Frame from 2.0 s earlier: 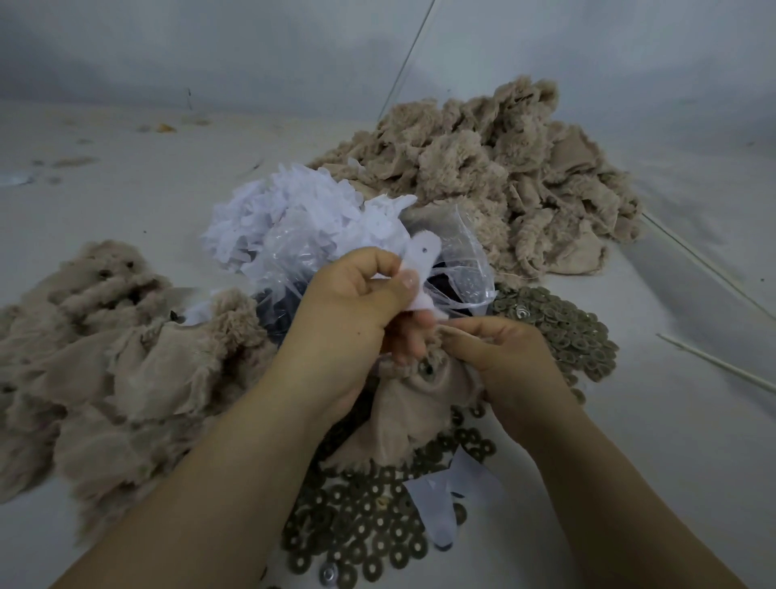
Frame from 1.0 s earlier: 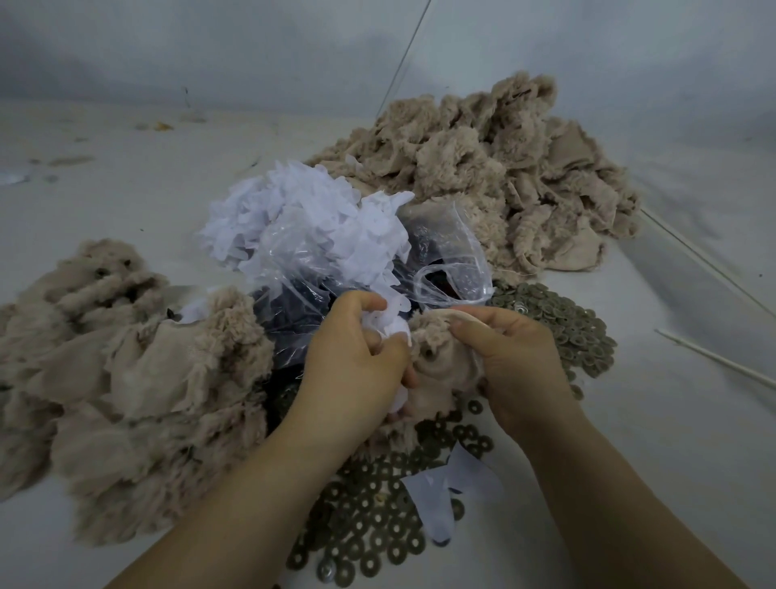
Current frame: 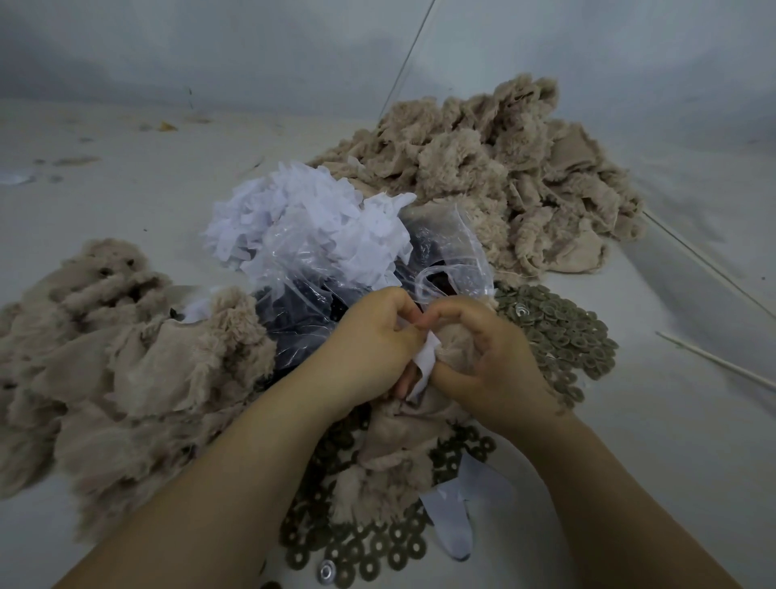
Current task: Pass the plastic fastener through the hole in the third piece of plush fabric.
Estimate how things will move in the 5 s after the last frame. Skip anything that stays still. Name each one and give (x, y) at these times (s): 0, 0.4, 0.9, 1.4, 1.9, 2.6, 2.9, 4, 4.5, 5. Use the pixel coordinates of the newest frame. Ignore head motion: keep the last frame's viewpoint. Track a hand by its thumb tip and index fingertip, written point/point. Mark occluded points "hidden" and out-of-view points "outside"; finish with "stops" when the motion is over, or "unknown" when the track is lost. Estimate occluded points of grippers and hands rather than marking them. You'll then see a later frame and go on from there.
tan plush fabric piece: (400, 437) (410, 423) (418, 413) (404, 429) (398, 434) (400, 442) (394, 437) (396, 440) (395, 433) (398, 430)
white fabric strip with holes: (424, 362) (424, 359) (442, 334) (426, 349) (449, 337) (451, 377) stops
white fabric strip with holes: hidden hidden (378, 394) outside stops
left hand: (417, 321)/(424, 329) (412, 331)/(399, 341) (394, 364)/(383, 374) (412, 304)/(412, 326) (445, 345)/(459, 319) (440, 354)/(431, 333) (419, 340)/(418, 337) (427, 346)/(431, 351) (421, 342)/(419, 349) (420, 339)/(420, 346)
right hand: (420, 354)/(417, 323) (439, 342)/(434, 337) (452, 332)/(450, 331) (440, 350)/(435, 344) (434, 337)/(434, 319) (423, 334)/(427, 327) (427, 337)/(425, 332) (424, 339)/(426, 337) (430, 333)/(418, 341) (428, 331)/(424, 332)

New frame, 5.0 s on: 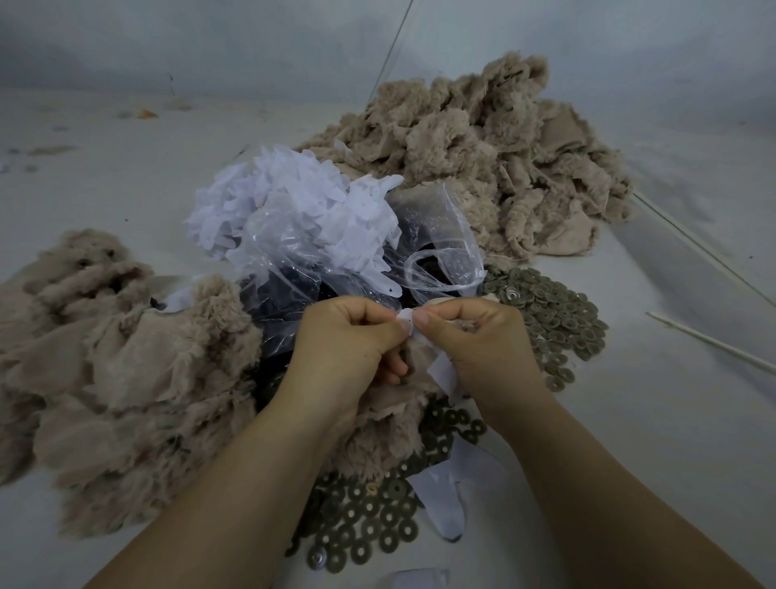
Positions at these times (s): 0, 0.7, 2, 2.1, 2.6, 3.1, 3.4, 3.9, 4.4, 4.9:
left hand: (409, 323)/(409, 330) (409, 318)/(410, 323) (409, 320)/(408, 324) (410, 319)/(409, 323) (409, 321)/(409, 324) (412, 328)/(406, 328) (402, 325)/(399, 327) (394, 324)/(394, 334) (394, 318)/(396, 335) (396, 317)/(398, 328)

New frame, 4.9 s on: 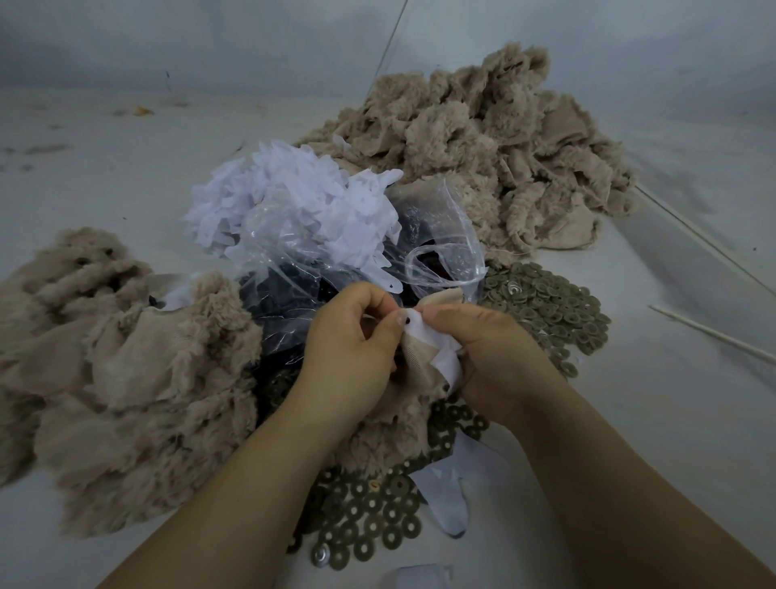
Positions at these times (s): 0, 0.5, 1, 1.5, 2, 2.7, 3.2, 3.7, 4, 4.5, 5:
tan plush fabric piece: (400, 407) (399, 412) (398, 407) (382, 409) (378, 418) (380, 423) (384, 419) (393, 419) (393, 419) (396, 422) (413, 437)
white fabric strip with holes: (443, 347) (444, 354) (465, 356) (431, 356) (437, 380) (423, 380) (426, 382) (428, 381) (428, 381) (424, 382) (440, 361)
left hand: (397, 313)/(399, 323) (410, 325)/(412, 315) (416, 330)/(422, 321) (402, 316)/(404, 312) (413, 340)/(417, 333) (401, 322)/(405, 326) (402, 319)/(402, 331) (385, 311)/(397, 333) (383, 310)/(395, 335) (391, 318)/(394, 331) (453, 366)/(436, 323)
right hand: (430, 313)/(410, 317) (418, 325)/(394, 325) (422, 316)/(406, 322) (414, 318)/(408, 326) (409, 320)/(392, 331) (410, 320)/(396, 315) (407, 331)/(396, 312) (410, 326)/(398, 316) (409, 324)/(400, 318) (408, 329)/(398, 315) (418, 321)/(410, 307)

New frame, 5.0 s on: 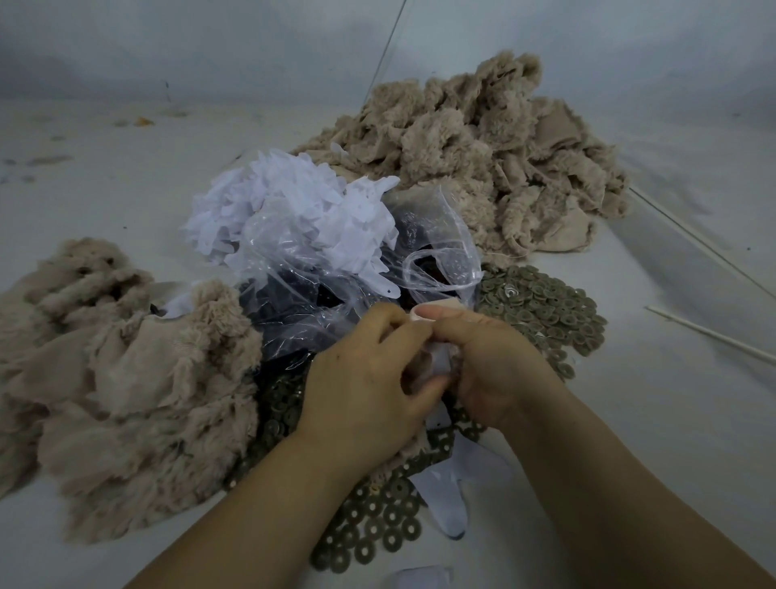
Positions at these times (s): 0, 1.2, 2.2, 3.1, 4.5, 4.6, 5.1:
tan plush fabric piece: (412, 440) (411, 401) (412, 413) (409, 417) (409, 416) (407, 416) (404, 405)
white fabric strip with holes: (438, 364) (421, 342) (418, 348) (419, 347) (401, 337) (401, 338) (384, 313)
left hand: (450, 369)/(433, 326) (398, 331)/(419, 335) (401, 332)/(413, 336) (399, 327)/(414, 329) (385, 339)/(382, 352) (387, 337)/(385, 350) (383, 317)/(383, 337)
right hand: (415, 325)/(408, 311) (444, 388)/(460, 376) (412, 318)/(404, 307) (420, 311)/(408, 306) (403, 323)/(402, 322) (403, 324)/(400, 322) (413, 353)/(469, 349)

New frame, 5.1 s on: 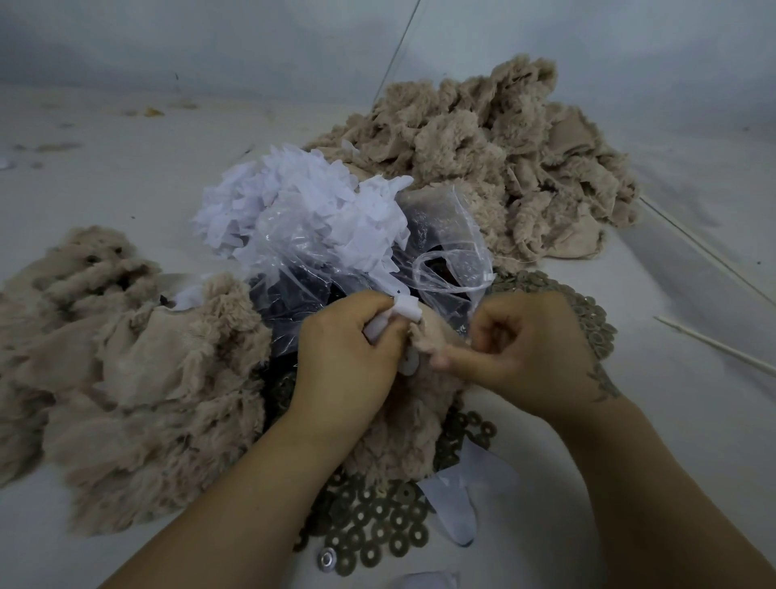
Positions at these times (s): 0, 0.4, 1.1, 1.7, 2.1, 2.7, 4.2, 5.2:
tan plush fabric piece: (415, 407) (415, 405) (422, 403) (419, 424) (422, 402) (420, 395) (431, 393) (437, 382)
white fabric strip with holes: (398, 313) (413, 326) (422, 322) (416, 336) (405, 312) (408, 313) (441, 325) (442, 322)
left hand: (395, 317)/(397, 338) (424, 329)/(427, 322) (411, 330)/(407, 358) (425, 343)/(400, 377) (409, 321)/(399, 332) (401, 343)/(407, 364) (428, 339)/(449, 327) (394, 309)/(405, 339)
right hand: (427, 355)/(482, 353) (459, 291)/(443, 342) (459, 312)/(441, 323) (417, 354)/(422, 366) (440, 330)/(430, 341) (436, 340)/(443, 345) (419, 343)/(402, 346) (429, 320)/(409, 322)

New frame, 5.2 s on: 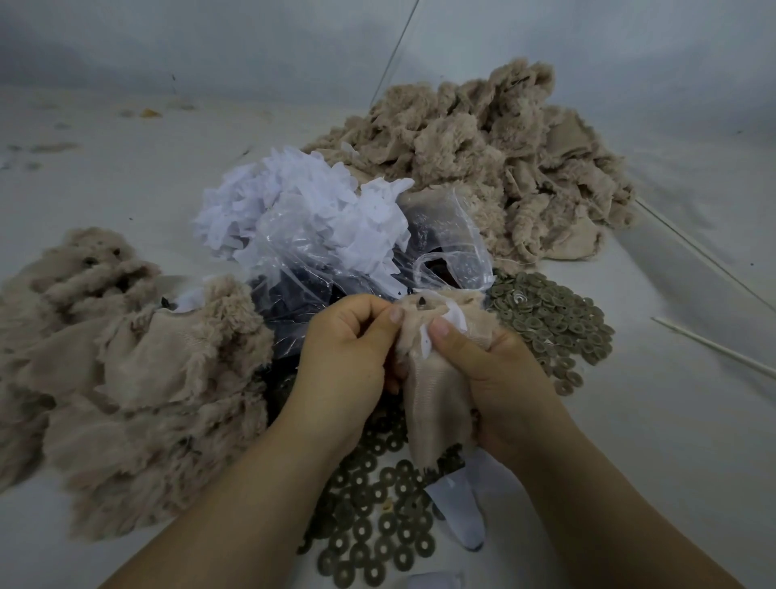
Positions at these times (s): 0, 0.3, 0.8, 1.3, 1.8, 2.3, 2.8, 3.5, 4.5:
tan plush fabric piece: (439, 383) (437, 387) (436, 387) (441, 387) (443, 385) (441, 392) (443, 390) (449, 385) (415, 380)
white fabric strip with holes: (444, 323) (449, 326) (443, 322) (452, 314) (452, 319) (447, 323) (451, 319) (446, 320) (425, 303)
left hand: (396, 310)/(407, 340) (441, 320)/(421, 325) (401, 305)/(411, 327) (410, 299)/(422, 334) (413, 306)/(415, 342) (413, 307)/(415, 339) (441, 329)/(423, 343) (430, 329)/(433, 334) (403, 311)/(408, 320)
right hand: (432, 322)/(411, 324) (432, 323)/(411, 317) (428, 326)/(413, 321) (431, 318)/(395, 319) (430, 315)/(391, 327) (421, 332)/(396, 324) (429, 333)/(408, 335) (425, 325)/(405, 338) (403, 289)/(389, 273)

